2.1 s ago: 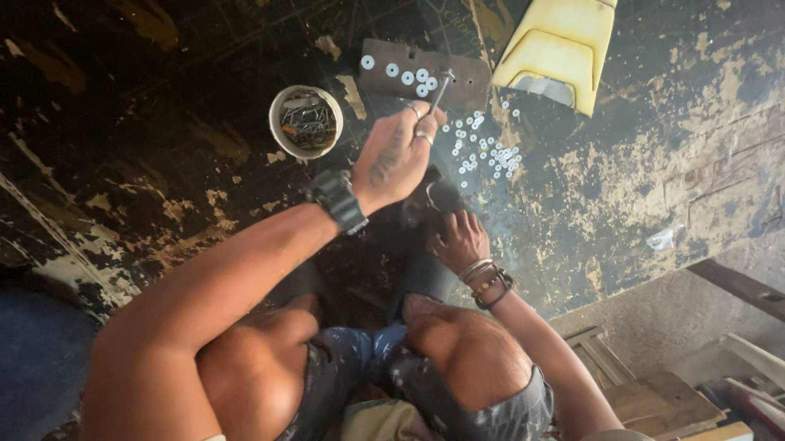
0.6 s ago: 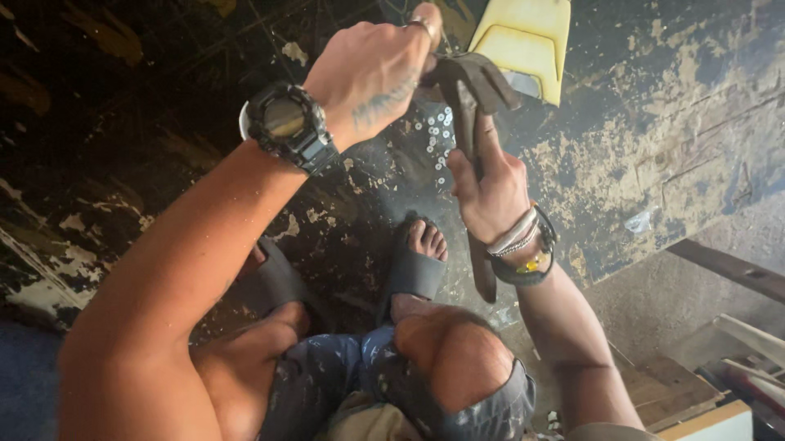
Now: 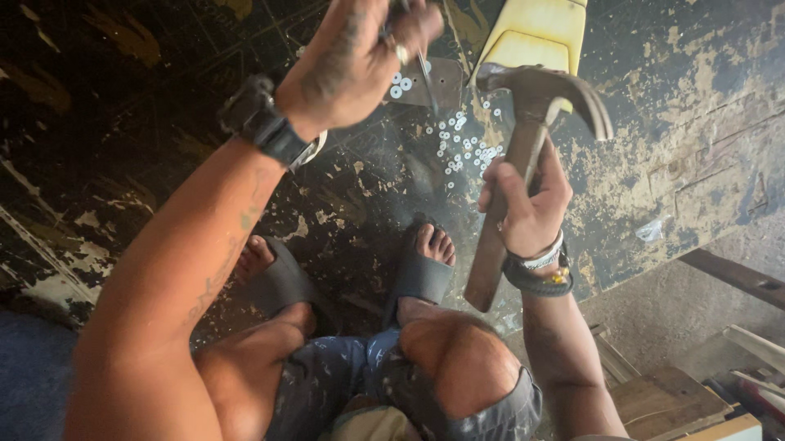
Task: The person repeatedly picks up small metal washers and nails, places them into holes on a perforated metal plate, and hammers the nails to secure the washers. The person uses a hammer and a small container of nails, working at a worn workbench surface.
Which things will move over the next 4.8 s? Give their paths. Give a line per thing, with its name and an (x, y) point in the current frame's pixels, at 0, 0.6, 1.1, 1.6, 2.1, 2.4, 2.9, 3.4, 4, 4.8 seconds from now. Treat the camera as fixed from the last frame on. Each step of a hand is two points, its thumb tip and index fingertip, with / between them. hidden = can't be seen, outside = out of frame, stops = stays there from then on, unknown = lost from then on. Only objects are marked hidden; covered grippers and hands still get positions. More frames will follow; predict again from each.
claw hammer with wooden handle: (521, 153) (521, 140) (525, 148) (482, 134) (519, 142) (521, 144) (527, 136) (524, 104) (463, 58) (515, 84)
thin metal nail punch: (428, 83) (487, 137) (492, 150) (446, 147) (397, 40) (400, 40) (422, 60) (431, 66) (441, 68) (456, 69)
left hand: (440, 21)/(426, 24) (451, 57)/(426, 31) outside/(388, 9) (453, 139)/(450, 126) (398, 61)/(406, 48) (401, 59)/(408, 48) (408, 72)/(420, 57) (413, 73)/(432, 53) (422, 98)/(408, 67) (438, 86)/(429, 75)
right hand: (500, 166)/(516, 135) (494, 140)/(514, 98) (500, 147)/(521, 107) (455, 151)/(468, 121) (490, 149)/(507, 127) (491, 153)/(508, 126) (510, 145)/(526, 114) (521, 124)/(536, 115) (427, 52)/(456, 9) (499, 46)/(504, 3)

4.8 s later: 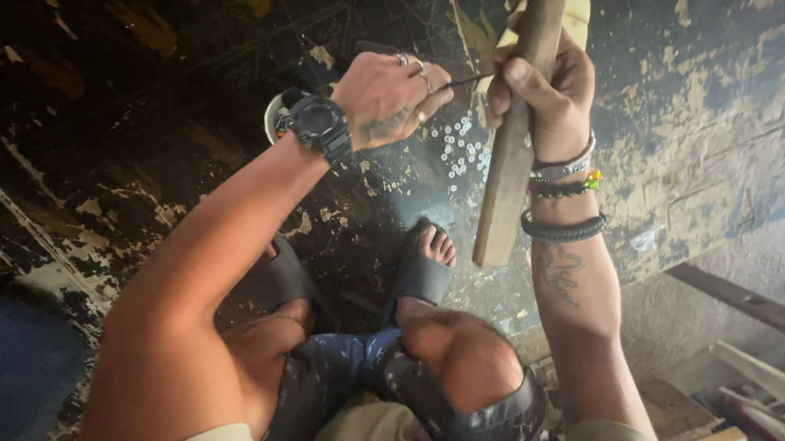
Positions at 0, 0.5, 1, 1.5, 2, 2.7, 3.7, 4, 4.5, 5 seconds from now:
claw hammer with wooden handle: (525, 98) (531, 106) (534, 106) (543, 111) (545, 115) (547, 121) (612, 103) (536, 85) (520, 142) (424, 202)
thin metal nail punch: (469, 81) (486, 74) (463, 106) (403, 29) (405, 54) (389, 45) (429, 62) (425, 65) stops
left hand: (449, 95)/(441, 84) (441, 103)/(432, 108) (442, 123)/(424, 116) (402, 55)/(408, 49) (421, 70)/(416, 55) (399, 68)/(390, 66) (415, 74)/(418, 61) (413, 70)/(412, 62) (413, 81)/(412, 63) (414, 104)/(422, 39)
right hand: (512, 62)/(518, 22) (560, 39)/(562, 15) (507, 73)/(535, 41) (526, 87)/(540, 70) (525, 103)/(539, 85) (527, 114)/(542, 95) (599, 146)/(613, 89) (511, 114)/(531, 81) (507, 176)/(523, 144) (415, 190)/(433, 167)

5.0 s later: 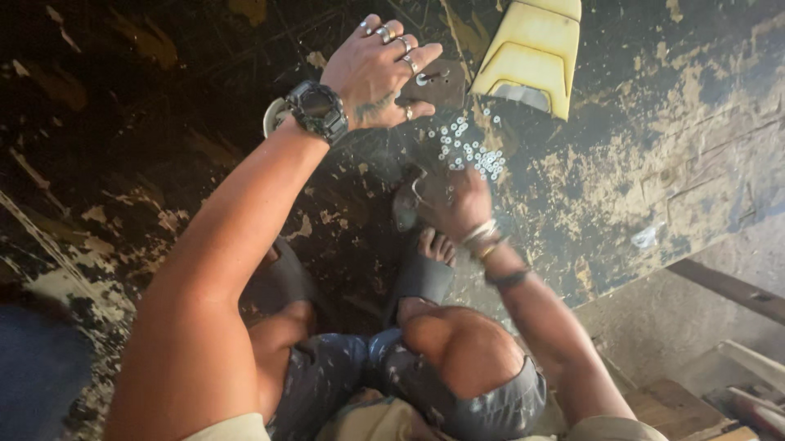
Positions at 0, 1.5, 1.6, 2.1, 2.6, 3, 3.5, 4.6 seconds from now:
thin metal nail punch: (432, 77) (499, 92) (496, 99) (507, 103) (419, 286) (406, 240) (392, 192) (397, 176)
left hand: (425, 111)/(432, 48) (468, 116)/(455, 103) (469, 113)/(435, 116) (470, 103)/(448, 132) (402, 301)/(389, 299) (296, 213)/(305, 239) (345, 168)/(376, 173) (384, 182)/(379, 182)
right hand: (427, 194)/(445, 171) (546, 72)/(526, 83) (546, 76)/(525, 95) (574, 85)/(549, 116) (433, 304)/(443, 289) (474, 228)/(469, 230) (409, 205)/(408, 193) (420, 218)/(430, 192)

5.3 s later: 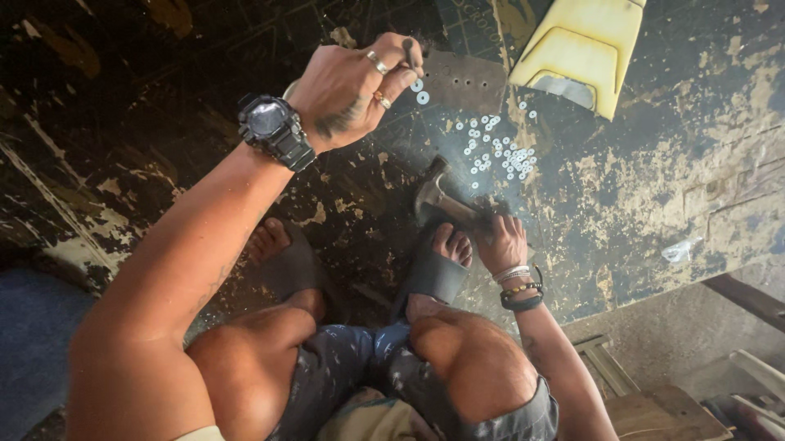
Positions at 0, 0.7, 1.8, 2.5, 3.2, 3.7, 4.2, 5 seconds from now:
claw hammer with wooden handle: (459, 209) (462, 211) (601, 132) (432, 224) (442, 233) stops
thin metal nail punch: (408, 53) (437, 65) (462, 69) (448, 75) (450, 88) (446, 89) (450, 83) (531, 90)
left hand: (411, 75)/(410, 65) (426, 76)/(432, 58) (434, 76)/(450, 57) (438, 84)/(446, 67) (453, 93)/(455, 51) (437, 101)/(444, 64) (415, 112)/(421, 35) (459, 154)/(462, 72)
right hand: (476, 230)/(487, 217) (479, 237)/(488, 212) (591, 220)/(580, 208) (444, 254)/(434, 226) (386, 96)/(397, 78) (466, 150)/(466, 150) (439, 114)/(464, 61) (541, 71)/(520, 88)

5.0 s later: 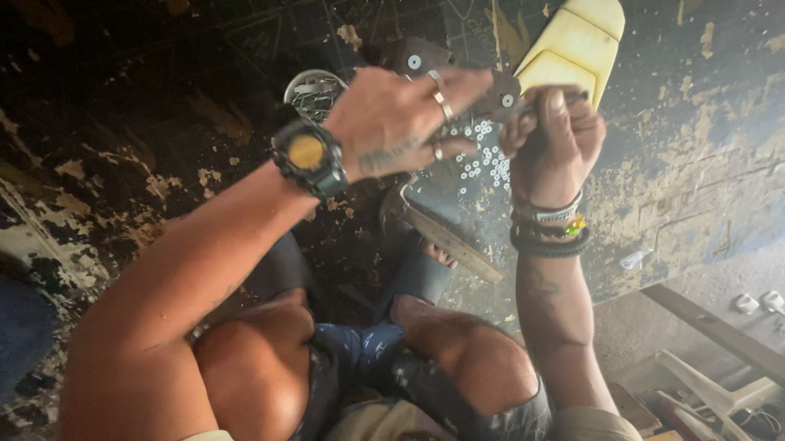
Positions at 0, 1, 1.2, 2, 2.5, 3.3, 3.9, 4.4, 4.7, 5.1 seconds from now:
claw hammer with wooden handle: (439, 230) (439, 230) (439, 230) (439, 230) (439, 230) (439, 230) (426, 221) (447, 223) (518, 165) (512, 135)
thin metal nail punch: (546, 104) (497, 187) (497, 190) (461, 264) (455, 281) (429, 200) (469, 62) (460, 43) (447, 75) (448, 77)
left hand: (472, 158)/(484, 80) (479, 194)/(461, 190) (478, 197)/(461, 196) (444, 287)/(441, 273) (445, 289)/(436, 274) (438, 168)/(429, 147) (477, 78)/(478, 66) (458, 57)/(457, 48) (449, 82)/(451, 71) (446, 80)/(447, 70)
right hand: (558, 88)/(534, 101) (523, 180)/(505, 181) (527, 183)/(508, 186) (454, 287)/(456, 281) (454, 286)/(447, 291) (460, 196)/(443, 183) (420, 225)/(441, 213) (444, 249)/(460, 227) (495, 203)/(538, 157) (490, 172)/(534, 113)

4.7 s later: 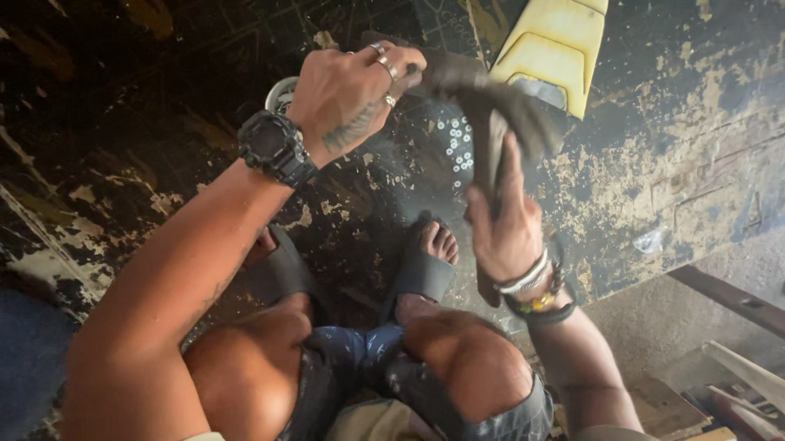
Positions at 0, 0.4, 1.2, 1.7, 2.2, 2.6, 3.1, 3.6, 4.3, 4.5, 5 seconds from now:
claw hammer with wooden handle: (495, 153) (478, 122) (526, 105) (575, 116) (524, 95) (533, 94) (569, 121) (553, 125) (549, 125) (548, 122) (497, 107)
thin metal nail punch: (411, 70) (413, 72) (462, 140) (479, 125) (449, 125) (388, 20) (390, 37) (402, 42) (425, 50) (424, 54) hidden
left hand: (413, 76)/(414, 65) (411, 76)/(412, 65) (438, 128)/(435, 99) (411, 70)/(407, 72) (415, 110)/(408, 108) (400, 42)/(401, 37) (394, 58)/(397, 43) (405, 60)/(408, 48) (423, 60)/(421, 49) (419, 69)/(419, 61) (401, 66)/(410, 65)
right hand: (479, 195)/(517, 144) (468, 164)/(504, 98) (484, 131)/(516, 97) (532, 114)/(571, 92) (484, 111)/(517, 83) (501, 106)/(524, 84) (533, 135)/(560, 108) (523, 142)/(545, 114) (522, 144)/(544, 114) (523, 140)/(540, 117) (519, 163)/(520, 127)

